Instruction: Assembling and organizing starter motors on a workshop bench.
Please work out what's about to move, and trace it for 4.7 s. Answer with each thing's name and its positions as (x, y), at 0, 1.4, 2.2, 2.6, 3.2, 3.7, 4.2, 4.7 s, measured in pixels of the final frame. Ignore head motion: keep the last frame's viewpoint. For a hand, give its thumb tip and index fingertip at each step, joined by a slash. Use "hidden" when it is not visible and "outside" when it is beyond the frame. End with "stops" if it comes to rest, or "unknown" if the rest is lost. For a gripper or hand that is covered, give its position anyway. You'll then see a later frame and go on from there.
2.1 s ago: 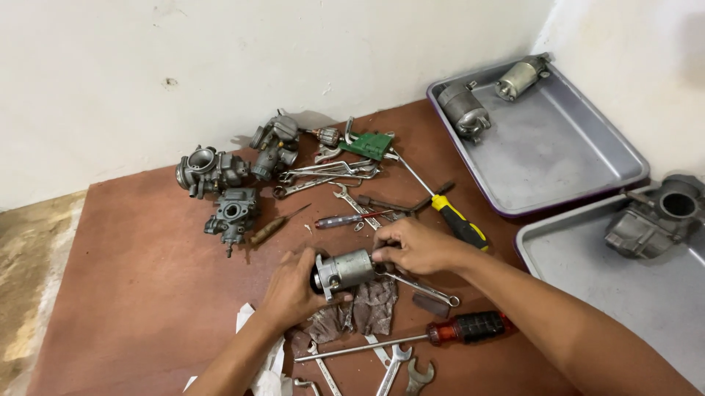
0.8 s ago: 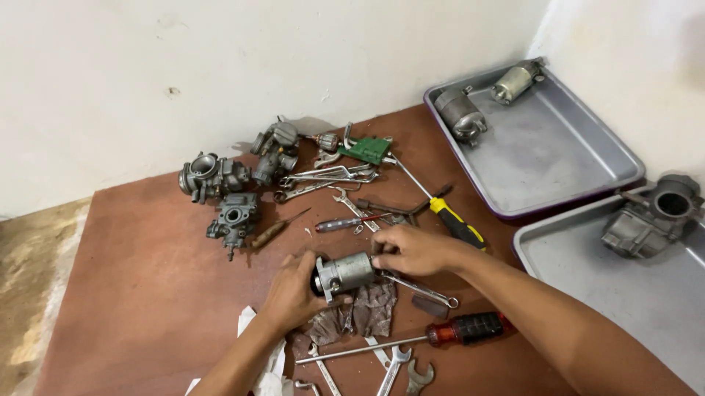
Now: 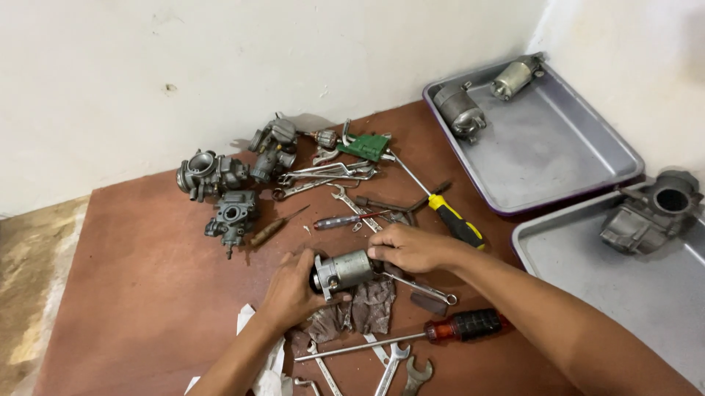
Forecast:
small dark wrench: (346, 316) (346, 316) (346, 316) (346, 316) (351, 298) (355, 284) (385, 231) (392, 237)
left hand: (344, 302)/(322, 266) (344, 303)/(322, 268) (343, 302)/(321, 268) (346, 302)/(321, 268) (337, 300)/(320, 263) (329, 291)/(317, 255) (341, 288)/(321, 250) (341, 288)/(321, 249)
right hand: (373, 254)/(386, 265) (375, 260)/(381, 259) (375, 259)/(384, 264) (374, 253)/(383, 255) (360, 316)/(363, 311) (356, 326)/(353, 321) (371, 234)/(365, 202) (386, 247)/(380, 237)

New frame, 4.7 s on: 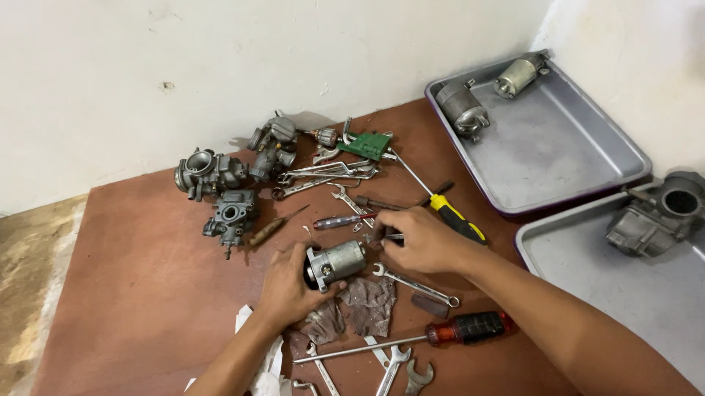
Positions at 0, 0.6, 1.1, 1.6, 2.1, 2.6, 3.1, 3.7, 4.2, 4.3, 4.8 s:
small dark wrench: (391, 236) (385, 254) (376, 250) (378, 248) (382, 238) (362, 210) (380, 237) (378, 249) (382, 258) (381, 258) (381, 268)
right hand: (385, 247)/(379, 236) (381, 258)/(372, 252) (370, 256)/(362, 254) (363, 259)/(352, 250) (365, 247)/(357, 245) (355, 207)/(359, 208) (366, 245)/(358, 240) (376, 256)/(362, 249) (377, 264)/(366, 259) stops

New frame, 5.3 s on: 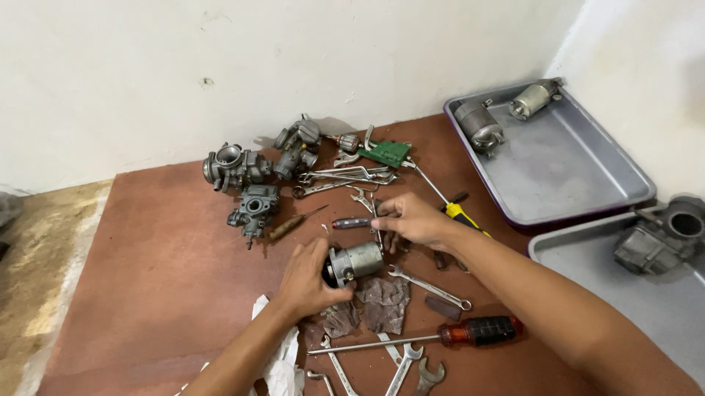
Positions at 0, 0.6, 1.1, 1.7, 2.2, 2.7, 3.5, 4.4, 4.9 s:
small dark wrench: (377, 223) (396, 256) (388, 241) (381, 227) (395, 253) (392, 238) (393, 242) (389, 237) (378, 221)
right hand: (377, 222)/(376, 222) (395, 257)/(385, 251) (397, 267)/(386, 264) (378, 224)/(379, 223) (394, 259)/(388, 254) (389, 246)/(386, 241) (393, 247)/(391, 246) (387, 243)/(382, 242) (377, 223)/(380, 231)

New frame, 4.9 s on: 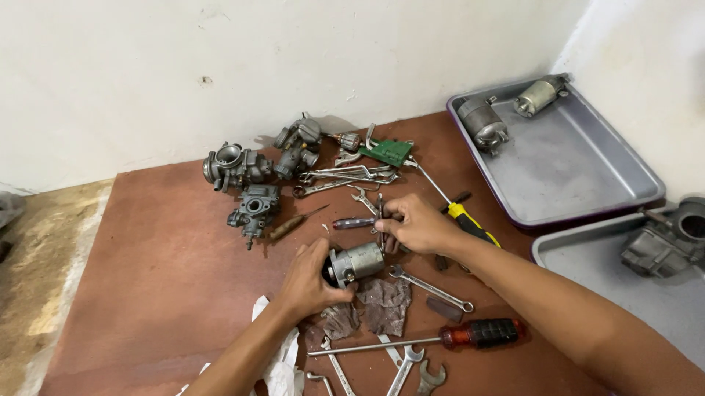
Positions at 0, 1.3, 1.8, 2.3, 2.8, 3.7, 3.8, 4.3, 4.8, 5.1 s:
small dark wrench: (381, 221) (397, 241) (398, 238) hidden hidden hidden hidden hidden (383, 237) hidden
right hand: (380, 223)/(383, 231) (394, 250)/(393, 245) (384, 241)/(388, 246) (377, 225)/(390, 253) (377, 210)/(384, 237) (360, 203)/(363, 227) (357, 204)/(363, 227) (362, 202)/(379, 235) (372, 257)/(378, 243) (377, 278)/(384, 263)

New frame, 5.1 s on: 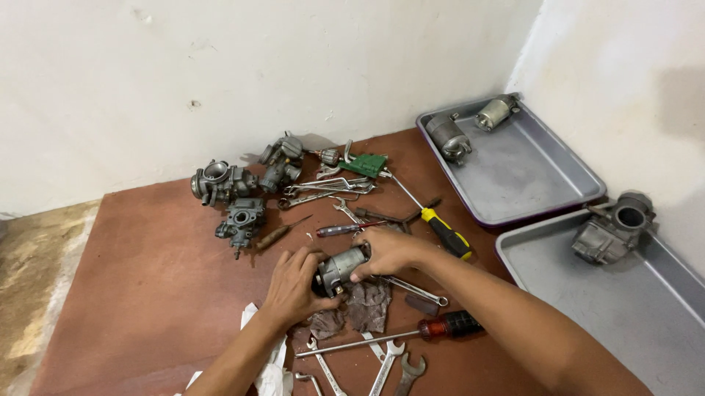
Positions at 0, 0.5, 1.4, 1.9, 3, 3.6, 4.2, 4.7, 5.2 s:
silver starter motor: (340, 267) (332, 263) (342, 277) (341, 273) (348, 281) (347, 280) (346, 281) (343, 280) (340, 275)
small dark wrench: hidden hidden (391, 234) (389, 235) (388, 237) (377, 250) (381, 243) (386, 244) (386, 260)
left hand: (336, 300)/(324, 258) (340, 295)/(320, 245) (332, 302)/(333, 262) (338, 296)/(333, 263) (330, 290)/(344, 273) (330, 292)/(341, 276) (332, 291)/(341, 275) (333, 296)/(333, 274) (330, 295)/(330, 270)
right hand: (361, 280)/(367, 266) (350, 275)/(341, 238) (393, 242)/(379, 237) (388, 242)/(380, 233) (393, 248)/(382, 244) (376, 265)/(375, 267) (383, 255)/(381, 258) (385, 251)/(380, 250) (384, 269)/(372, 259)

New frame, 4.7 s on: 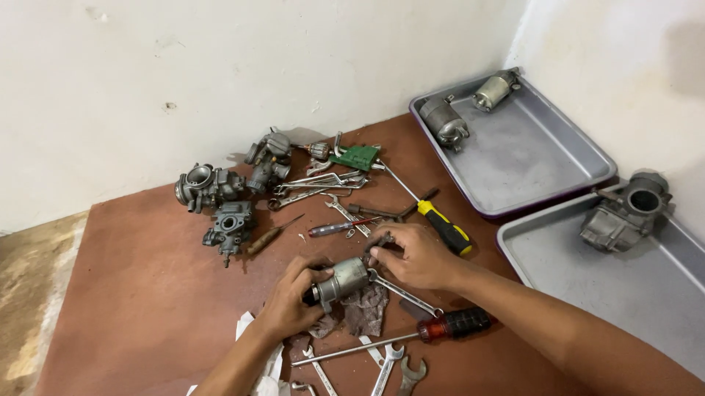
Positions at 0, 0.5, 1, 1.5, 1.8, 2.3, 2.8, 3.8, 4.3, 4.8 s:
small dark wrench: (378, 244) (380, 260) (365, 235) (355, 234) (371, 244) (380, 257) (382, 272) (364, 237) (381, 271) (363, 236)
right hand: (377, 252)/(372, 251) (378, 270)/(366, 260) (365, 249)/(365, 254) (352, 233)/(351, 237) (372, 253)/(365, 246) (379, 269)/(368, 260) (408, 279)/(374, 272) (369, 246)/(363, 244) (378, 279)/(367, 266) (361, 247)/(367, 252)

